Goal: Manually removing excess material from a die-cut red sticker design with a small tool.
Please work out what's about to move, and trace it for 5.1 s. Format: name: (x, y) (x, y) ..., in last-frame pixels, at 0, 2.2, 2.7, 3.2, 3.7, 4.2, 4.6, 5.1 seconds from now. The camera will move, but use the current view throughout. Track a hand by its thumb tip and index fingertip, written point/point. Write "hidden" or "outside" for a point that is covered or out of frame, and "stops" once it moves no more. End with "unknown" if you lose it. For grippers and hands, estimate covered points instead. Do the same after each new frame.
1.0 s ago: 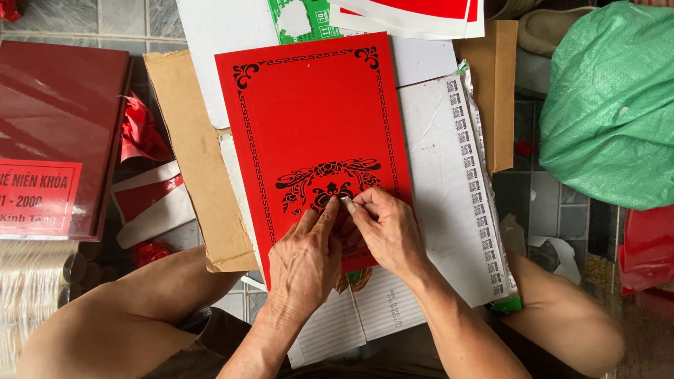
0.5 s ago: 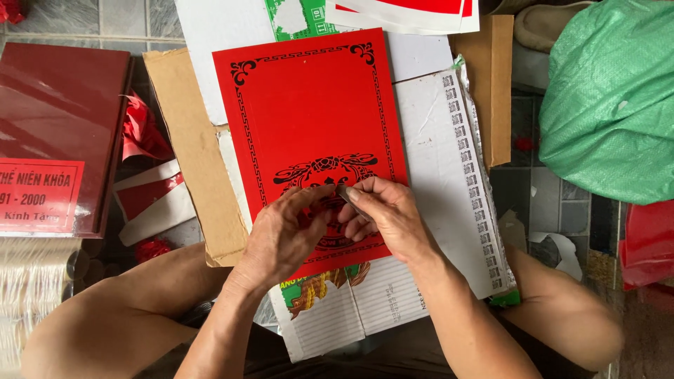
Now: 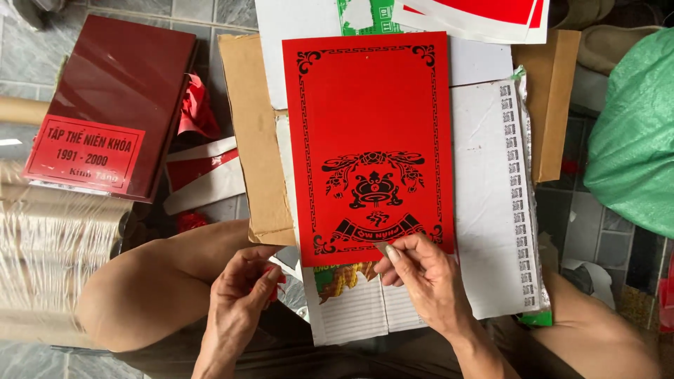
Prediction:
small metal blade: (383, 247) hidden (385, 264) (442, 257) (421, 269) hidden hidden hidden
crumpled wad of red sticker scraps: (274, 282) (268, 270) hidden hidden hidden (352, 274) (368, 220) (390, 222)
left hand: (274, 270)/(276, 255) (261, 243)/(275, 233) (236, 231)/(254, 267) (211, 205)/(230, 215) (240, 249)/(254, 235) (340, 275)/(344, 238) (354, 225)/(361, 203) (381, 220)/(385, 215)
right hand: (394, 255)/(387, 256) (531, 339)/(526, 307) (395, 273)/(389, 275) (450, 266)/(442, 266) (431, 282)/(420, 272) (355, 327)/(373, 276) (370, 237)/(371, 233) (389, 246)/(397, 213)

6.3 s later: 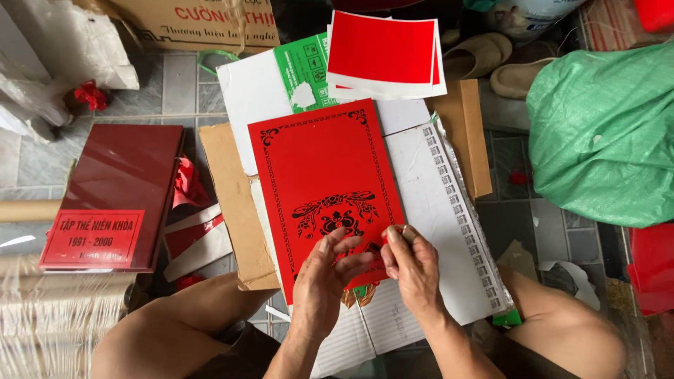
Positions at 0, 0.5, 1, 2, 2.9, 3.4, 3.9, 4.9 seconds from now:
red sticker-covered plaque with black ornamental design: (329, 198) (329, 198) (329, 198) (329, 198) (326, 193) (316, 190) stops
small metal blade: (405, 232) (391, 249) (375, 269) hidden (478, 224) (448, 234) (419, 244) hidden
crumpled wad of red sticker scraps: (353, 265) (338, 289) (357, 277) (593, 176) (590, 242) stops
left hand: (319, 244)/(344, 232) (315, 270)/(369, 242) (311, 275)/(383, 250) (215, 224)/(229, 215) (275, 133)/(254, 121) (253, 177)/(226, 162) (272, 299)/(267, 300) (265, 271)/(277, 293)
right hand: (393, 234)/(384, 242) (349, 290)/(339, 261) (366, 279)/(355, 284) (604, 172)/(603, 178) (466, 230)/(476, 220) (382, 282)/(382, 274) (415, 242)/(422, 245) (279, 292)/(285, 294)

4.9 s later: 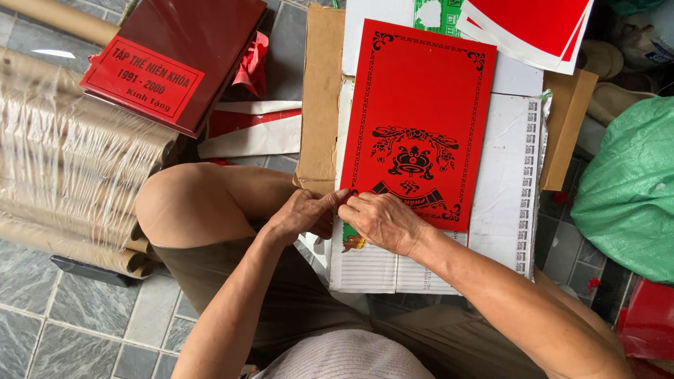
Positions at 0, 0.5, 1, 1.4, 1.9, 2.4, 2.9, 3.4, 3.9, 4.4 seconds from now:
small metal blade: hidden hidden hidden (511, 255) (484, 247) (546, 232) hidden hidden hidden hidden
thin red sticker strip: hidden hidden hidden (481, 244) (475, 226) (514, 215) (626, 151) hidden hidden hidden
left hand: (343, 190)/(337, 217) (342, 190)/(340, 212) (341, 192)/(334, 211) (423, 271)/(428, 252) (443, 268)/(442, 265) (526, 235)/(512, 239) (658, 155)/(640, 156) (673, 338)/(672, 327) (650, 351)/(657, 338) (648, 329)/(625, 317)
right hand: (350, 215)/(358, 218) (421, 227)/(423, 228) (515, 242)/(517, 244) (506, 255)/(506, 249) (479, 247)/(482, 246) (540, 234)/(535, 240) (655, 158)/(648, 162) (671, 256)/(672, 252) (650, 282)/(651, 289) (654, 314)/(643, 312)

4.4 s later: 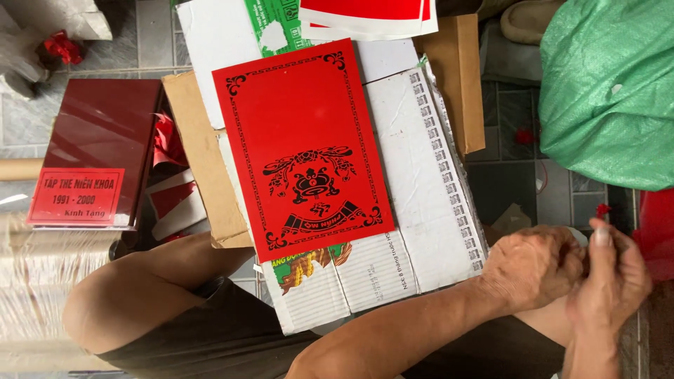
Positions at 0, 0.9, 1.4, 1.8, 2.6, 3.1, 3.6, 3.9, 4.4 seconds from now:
red sticker-covered plaque with black ornamental design: (303, 151) (303, 151) (303, 151) (303, 151) (323, 149) stops
small metal blade: hidden hidden hidden hidden (470, 173) (434, 221) (303, 199) (300, 192) (300, 192)
left hand: (582, 257)/(566, 249) (551, 294)/(533, 243) (307, 260)/(292, 226) (278, 259)/(258, 237) (314, 263)/(286, 227) (365, 258)/(375, 249) (275, 242)/(276, 213) (287, 235)/(285, 203) (289, 229)/(285, 194)
right hand: (602, 234)/(592, 235) (561, 226)/(551, 236) (597, 207)/(591, 211) (567, 187)/(565, 184) (473, 175)/(478, 180) (435, 228)/(414, 225) (307, 203)/(311, 205) (301, 194)/(307, 199) (301, 194)/(308, 200)

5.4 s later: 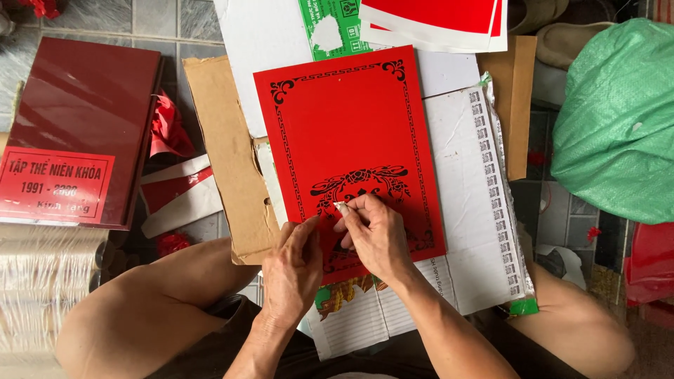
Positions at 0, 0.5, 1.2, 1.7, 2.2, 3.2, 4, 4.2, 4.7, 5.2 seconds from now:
red sticker-covered plaque with black ornamental design: (350, 163) (350, 163) (350, 163) (365, 162) (368, 160) (354, 177) stops
small metal blade: (339, 205) (340, 204) (329, 280) (431, 289) (457, 275) (452, 245) (449, 242) (448, 242) (452, 245) (445, 244)
left hand: (313, 237)/(315, 217) (325, 235)/(326, 203) (298, 277)/(298, 277) (251, 94)/(261, 37) (246, 122)/(256, 99) (406, 315)/(416, 304) (420, 287)/(434, 253) (422, 285)/(437, 249) (420, 286)/(434, 246) (423, 284)/(438, 241)
right hand: (342, 208)/(344, 215) (340, 206)/(343, 214) (343, 283)/(339, 290) (433, 281)/(420, 276) (460, 262)/(448, 255) (455, 250)/(455, 250) (451, 248)/(456, 245) (450, 249)/(455, 246) (454, 250)/(459, 250) (449, 249)/(450, 249)

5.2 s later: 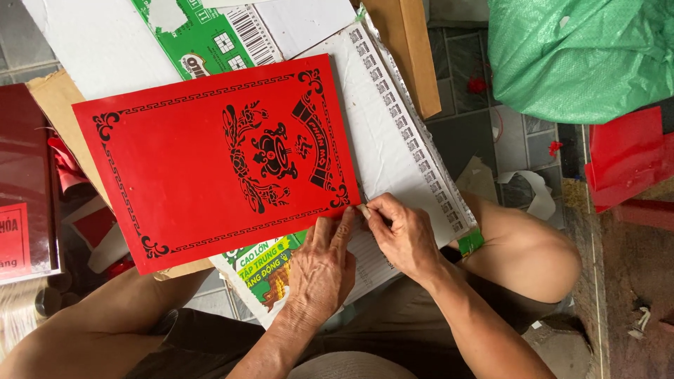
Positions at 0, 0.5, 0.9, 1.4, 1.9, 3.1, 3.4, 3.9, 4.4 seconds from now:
small metal blade: (362, 208) (361, 216) (200, 299) (120, 320) outside (284, 219) (283, 233) hidden hidden
left hand: (343, 256)/(348, 208) (336, 263)/(345, 218) (204, 339)/(200, 300) outside outside (187, 241)/(188, 214) (192, 226)/(206, 200) (203, 222)/(212, 201) (204, 220)/(214, 204)
right hand: (367, 213)/(368, 212) (365, 220)/(359, 225) (205, 303)/(216, 308) outside (4, 354)/(33, 357) (279, 228)/(280, 223) (275, 237)/(277, 231) (281, 246)/(269, 234) (269, 249)/(249, 221)

